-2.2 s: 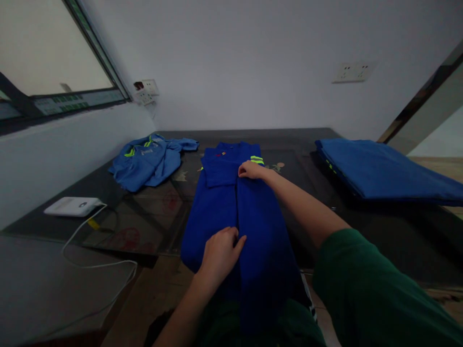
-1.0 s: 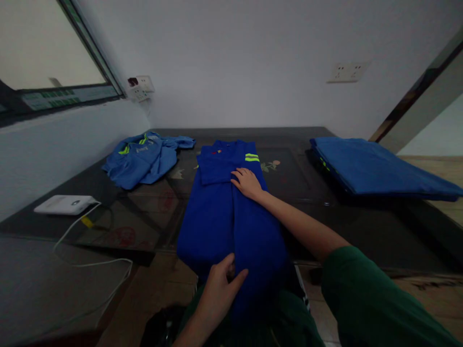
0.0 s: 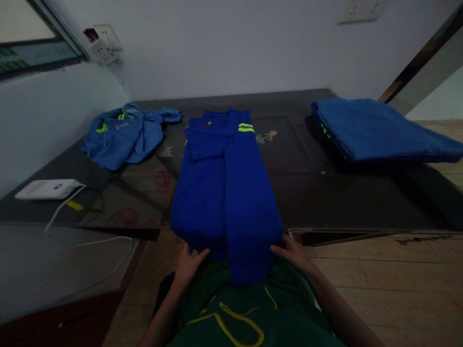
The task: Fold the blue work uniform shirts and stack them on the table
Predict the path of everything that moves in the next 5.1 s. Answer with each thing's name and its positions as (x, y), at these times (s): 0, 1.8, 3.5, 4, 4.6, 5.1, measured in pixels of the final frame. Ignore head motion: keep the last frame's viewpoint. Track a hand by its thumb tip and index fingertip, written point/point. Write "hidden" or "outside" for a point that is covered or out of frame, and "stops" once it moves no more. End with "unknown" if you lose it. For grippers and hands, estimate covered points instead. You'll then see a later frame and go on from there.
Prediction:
dark royal blue work shirt: (226, 183) (225, 199) (229, 186) (227, 177) stops
right hand: (270, 247)/(264, 233) (275, 284)/(266, 271) (290, 82)/(274, 90) (248, 122)/(247, 124) (246, 130)/(244, 124) (229, 137)/(227, 132)

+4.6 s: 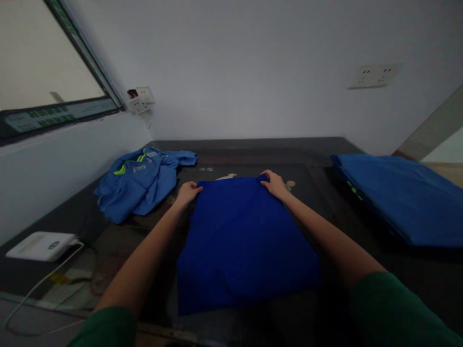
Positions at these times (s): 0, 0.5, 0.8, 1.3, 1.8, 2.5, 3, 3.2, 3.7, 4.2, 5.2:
dark royal blue work shirt: (242, 239) (244, 242) (243, 242) (241, 239) (243, 228) stops
left hand: (203, 189)/(199, 189) (230, 191)/(231, 182) (215, 185)/(212, 177) (197, 226)/(194, 233) (202, 218)/(200, 219) (206, 180)/(204, 184) (206, 181)/(200, 180) (208, 177)/(202, 170) (207, 174)/(206, 171) (226, 180)/(228, 174) (203, 182)/(204, 182)
right hand: (263, 182)/(260, 175) (245, 191)/(243, 183) (259, 187)/(258, 179) (280, 205)/(284, 214) (283, 206)/(283, 203) (272, 176)/(273, 169) (270, 178)/(271, 173) (270, 172)/(274, 168) (272, 172)/(268, 168) (251, 178)/(248, 172) (272, 177)/(274, 178)

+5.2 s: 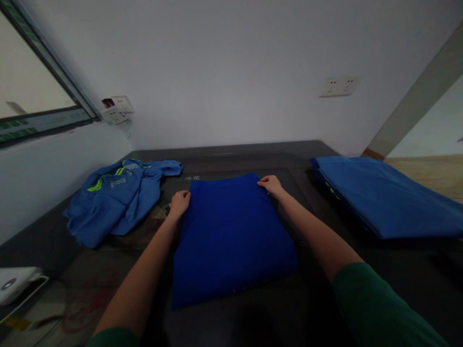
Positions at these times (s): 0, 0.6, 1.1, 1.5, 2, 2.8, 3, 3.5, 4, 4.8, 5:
left hand: (189, 193)/(190, 192) (192, 190)/(190, 187) (194, 184)/(192, 190) (192, 187)/(189, 185) (210, 195)/(210, 185) (193, 184)/(194, 187) (193, 184)/(196, 186) (212, 194)/(215, 186) (200, 192)/(198, 184) (180, 293)/(170, 255) (185, 293)/(174, 256)
right hand: (258, 182)/(260, 184) (262, 184)/(263, 182) (258, 180)/(258, 175) (258, 180)/(256, 174) (245, 190)/(243, 182) (259, 178)/(256, 174) (260, 179)/(255, 175) (240, 191)/(237, 183) (254, 185)/(252, 176) (297, 272)/(290, 235) (292, 276)/(291, 262)

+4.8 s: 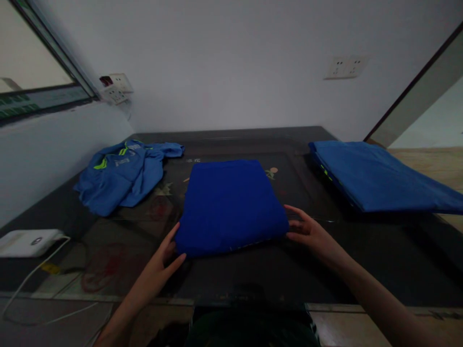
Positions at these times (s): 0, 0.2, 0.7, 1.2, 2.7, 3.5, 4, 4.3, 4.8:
left hand: (185, 248)/(175, 222) (189, 247)/(178, 222) (183, 247)/(174, 227) (182, 243)/(179, 229) (221, 200)/(221, 187) (224, 215)/(227, 199) (213, 211)/(219, 198) (225, 222)/(232, 207) (213, 217)/(219, 204)
right hand: (285, 234)/(282, 207) (281, 238)/(281, 228) (284, 236)/(282, 236) (284, 238)/(287, 234) (250, 198)/(246, 186) (244, 229)/(238, 210) (212, 241)/(213, 215) (235, 226)/(234, 205) (256, 217)/(252, 202)

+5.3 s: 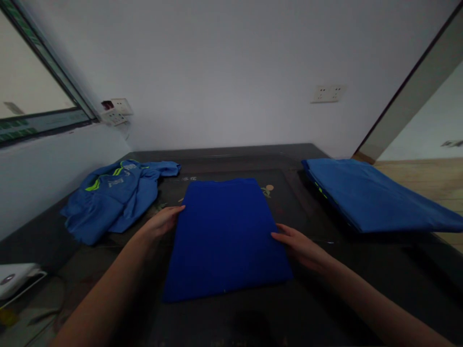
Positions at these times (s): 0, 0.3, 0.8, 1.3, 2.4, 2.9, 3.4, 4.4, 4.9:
dark royal blue work shirt: (226, 235) (226, 237) (333, 181) (393, 187) (374, 189) (362, 189) stops
light blue work shirt with neon stripes: (114, 198) (114, 198) (114, 198) (114, 198) (114, 198) (114, 198) (113, 192) (198, 196) (234, 224)
left hand: (189, 207)/(190, 209) (201, 200)/(200, 199) (276, 147)/(273, 143) (335, 161)/(330, 152) (335, 174)/(334, 167) (295, 172)/(297, 161) (135, 205)/(127, 196) (236, 226)/(237, 212) (223, 279)/(249, 258)
right hand: (272, 233)/(264, 223) (271, 234)/(264, 221) (390, 180)/(373, 172) (454, 190)/(449, 186) (380, 183)/(381, 177) (393, 183)/(393, 176) unknown

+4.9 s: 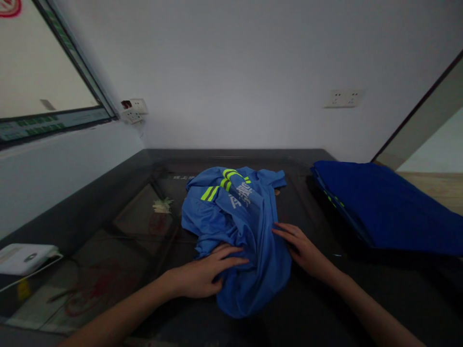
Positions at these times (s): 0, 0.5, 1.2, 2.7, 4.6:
light blue work shirt with neon stripes: (237, 227) (234, 211) (228, 208) (237, 233) (243, 238)
left hand: (223, 281)/(250, 263) (181, 209)/(187, 204) (168, 187)/(172, 186) (191, 200)/(190, 196) (185, 155)/(200, 158)
right hand: (289, 245)/(272, 232) (293, 208)/(286, 208) (303, 198)/(301, 201) (282, 205)/(270, 205) unknown

